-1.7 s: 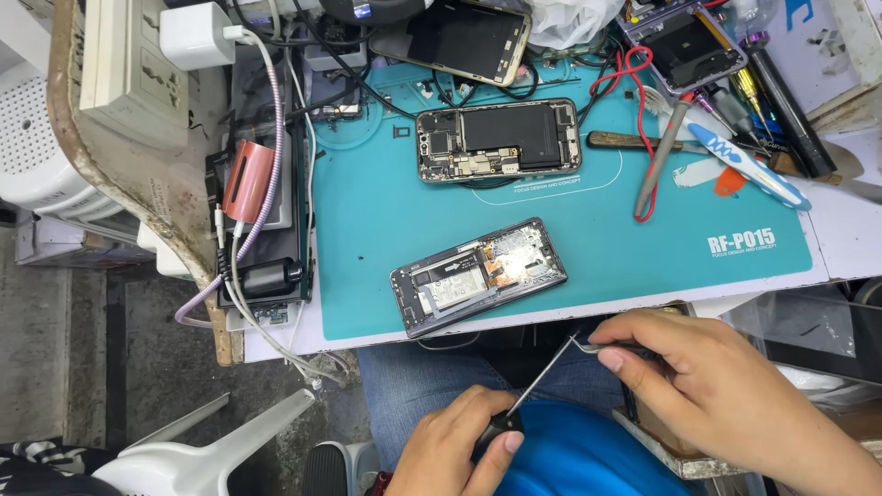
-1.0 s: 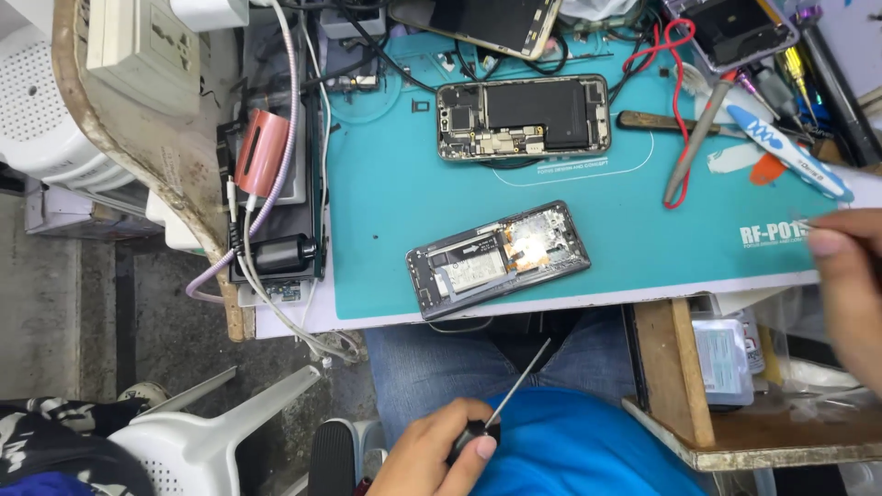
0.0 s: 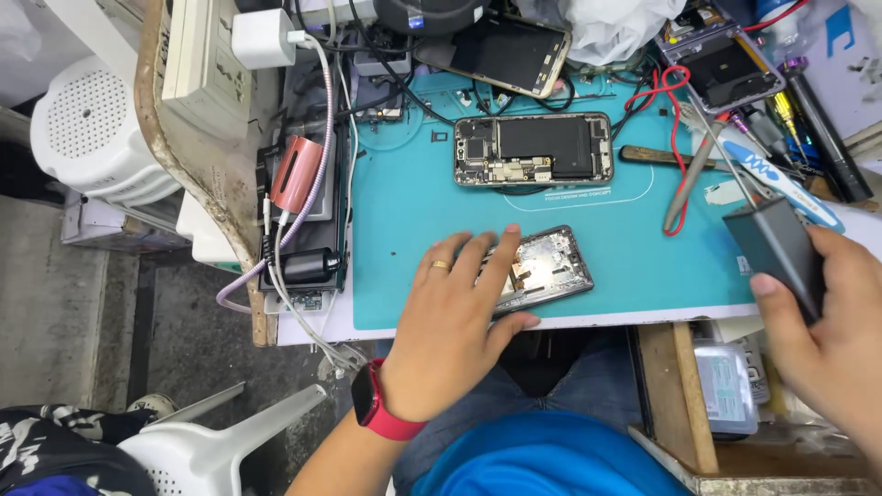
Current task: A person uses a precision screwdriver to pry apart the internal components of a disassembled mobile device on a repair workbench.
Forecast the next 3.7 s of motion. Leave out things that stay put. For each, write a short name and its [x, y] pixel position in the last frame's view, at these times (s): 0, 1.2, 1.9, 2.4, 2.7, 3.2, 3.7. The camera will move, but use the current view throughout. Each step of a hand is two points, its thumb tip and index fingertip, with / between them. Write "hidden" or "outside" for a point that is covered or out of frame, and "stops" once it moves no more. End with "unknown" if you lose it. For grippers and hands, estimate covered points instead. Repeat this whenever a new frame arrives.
disassembled foldable phone: [521, 273] [564, 236] [613, 294] [601, 290] [603, 293] [609, 290] [622, 296]
gray electric precision screwdriver: [776, 252] [757, 202] stops
left hand: [535, 317]/[514, 231] [597, 299]/[504, 182] [626, 359]/[581, 216] [617, 357]/[568, 214] [615, 358]/[571, 217] [613, 360]/[566, 215] [585, 323]/[570, 224]
right hand: [768, 283]/[808, 231] [634, 338]/[615, 262] [629, 399]/[605, 314] [618, 398]/[592, 297] [627, 399]/[591, 293] [614, 368]/[619, 247] [645, 374]/[651, 279]

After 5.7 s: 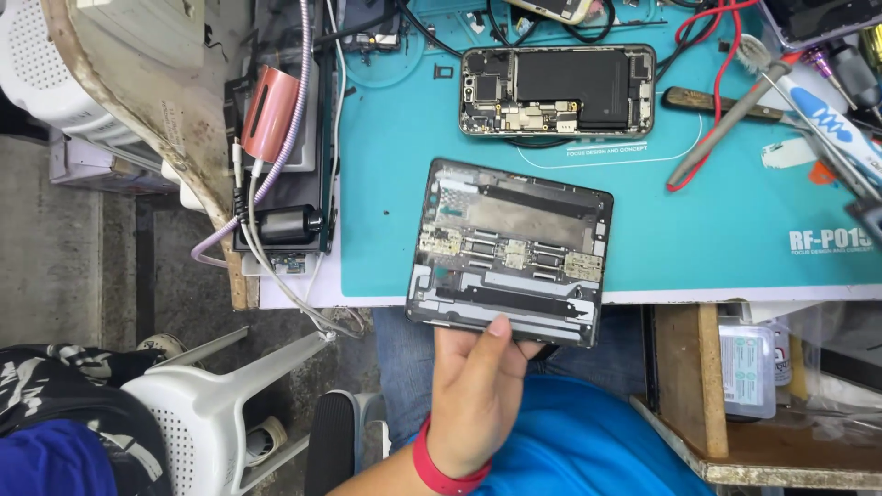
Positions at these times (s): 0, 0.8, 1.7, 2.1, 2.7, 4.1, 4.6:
disassembled foldable phone: [511, 254] [527, 268] [545, 262] stops
gray electric precision screwdriver: hidden [739, 423] [691, 478] [695, 482] [693, 476] [700, 465] [696, 457]
left hand: [499, 322]/[486, 270] [547, 400]/[550, 336] [556, 355]/[562, 215] stops

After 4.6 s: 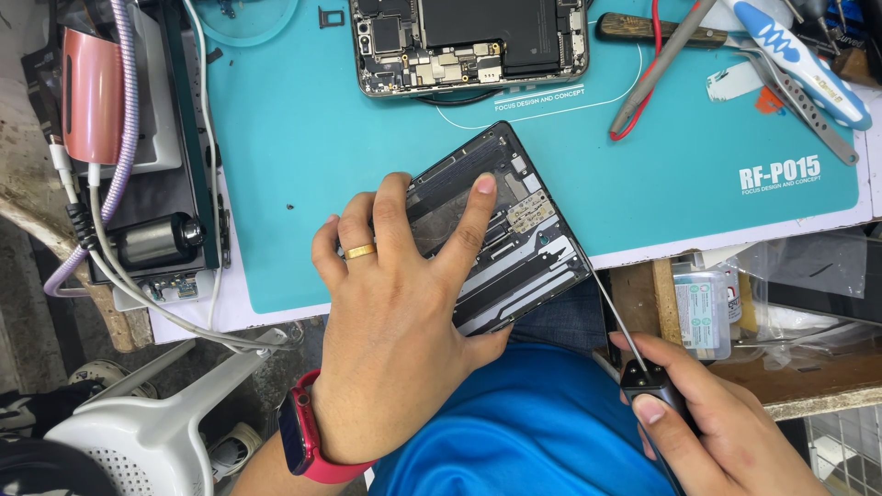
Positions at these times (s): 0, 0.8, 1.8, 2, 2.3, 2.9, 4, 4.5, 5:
disassembled foldable phone: [480, 236] [479, 236] [477, 237] [478, 238] [477, 237] [478, 237] [463, 240] stops
gray electric precision screwdriver: [660, 416] [656, 408] [652, 400] [652, 399] [653, 394] [646, 387] [672, 408] [664, 401] [694, 389]
left hand: [508, 335]/[487, 180] [507, 337]/[487, 180] [508, 336]/[487, 180] [506, 337]/[488, 181] [507, 337]/[487, 180] [507, 337]/[487, 181] [539, 320]/[540, 224] [536, 319]/[540, 226] [545, 325]/[539, 228]
right hand: [643, 397]/[619, 332] [641, 390]/[615, 322] [636, 383]/[613, 312] [634, 381]/[613, 310] [633, 379]/[615, 305] [630, 372]/[611, 298] [642, 358]/[605, 315] [641, 359]/[609, 304] [677, 366]/[637, 304]

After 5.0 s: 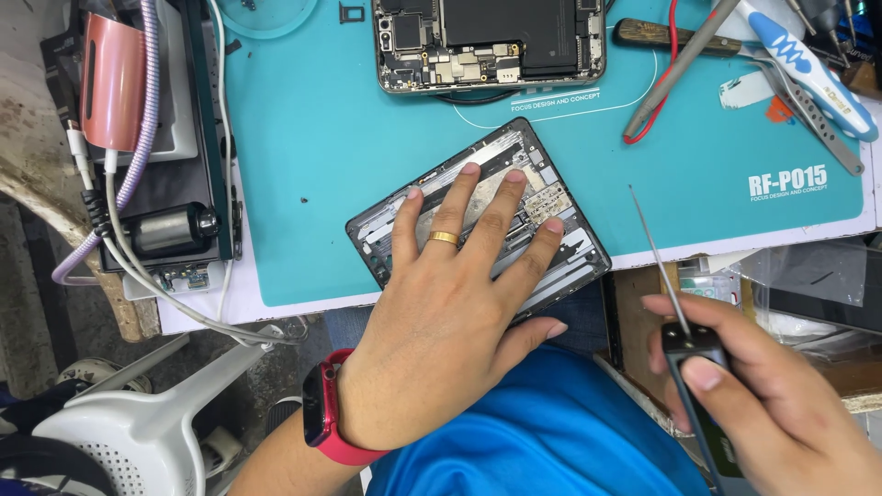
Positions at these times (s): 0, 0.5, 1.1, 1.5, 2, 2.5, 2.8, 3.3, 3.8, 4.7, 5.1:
disassembled foldable phone: [478, 241] [484, 247] [484, 247] [484, 247] [484, 247] [484, 247] [484, 247] [484, 247] [486, 255] stops
gray electric precision screwdriver: [704, 389] [721, 480] [757, 404] [766, 384] [782, 390] [721, 397] [696, 424] [744, 369] [676, 388] [670, 369] [667, 362]
left hand: [561, 320]/[558, 224] [569, 397]/[542, 416] [600, 458]/[563, 456] [543, 188]/[565, 203] [571, 179]/[587, 192] [610, 425]/[623, 386] [542, 311]/[547, 320] [538, 315]/[505, 227] [536, 345]/[547, 192] stops
right hand: [688, 365]/[648, 304] outside/[649, 432] [735, 371]/[682, 315] [737, 319]/[687, 273] [761, 327]/[712, 280] [689, 350]/[643, 315] [667, 428]/[624, 381] [715, 350]/[676, 317] [648, 347]/[613, 329] [643, 342]/[621, 313] [638, 335]/[617, 308]

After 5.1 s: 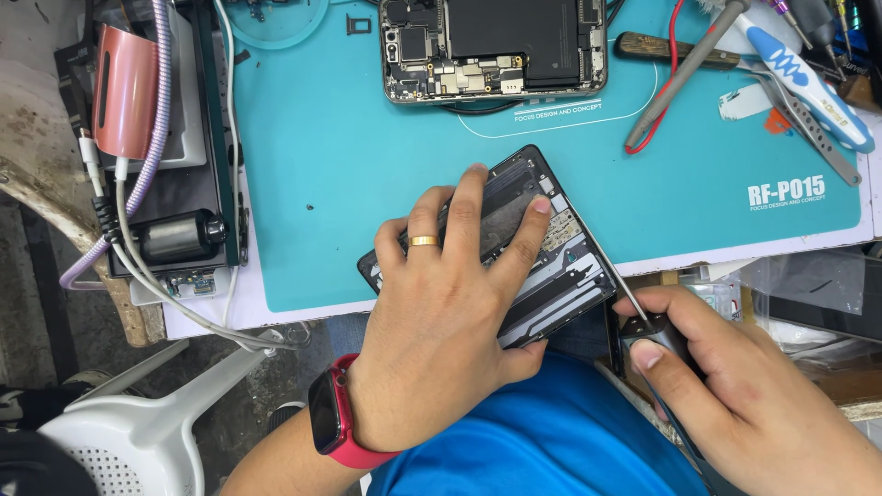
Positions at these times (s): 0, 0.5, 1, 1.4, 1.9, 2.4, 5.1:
gray electric precision screwdriver: [667, 369] [665, 366] [663, 362] [667, 347] [664, 337] [662, 333] [787, 413]
left hand: [536, 352]/[544, 203] [536, 351]/[542, 204] [536, 352]/[543, 203] [537, 352]/[545, 202] [536, 352]/[544, 203] [534, 352]/[546, 203] [416, 421]/[413, 420]
right hand: [638, 342]/[617, 315] [637, 338]/[615, 309] [634, 335]/[615, 305] [641, 333]/[636, 295] [639, 327]/[633, 284] [636, 324]/[631, 280] [779, 415]/[750, 393]

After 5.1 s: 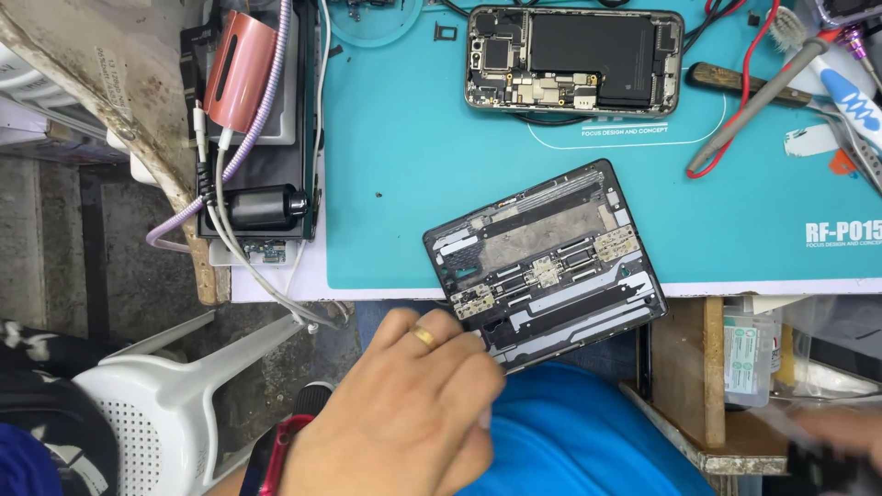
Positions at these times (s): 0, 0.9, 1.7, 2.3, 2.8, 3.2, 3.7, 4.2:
gray electric precision screwdriver: [820, 462] [730, 424] [779, 342] [806, 296] [799, 289] [787, 285] [784, 284] [791, 292]
left hand: [466, 405]/[467, 403] [572, 327]/[615, 273] [570, 329]/[618, 288] [565, 330]/[616, 291] [562, 330]/[618, 290] stops
right hand: [811, 462]/[781, 437] [730, 402]/[677, 358] [751, 346]/[731, 289] [793, 311]/[755, 249] [789, 305]/[752, 246] [778, 301]/[740, 243] [771, 300]/[738, 241] [780, 303]/[748, 242]

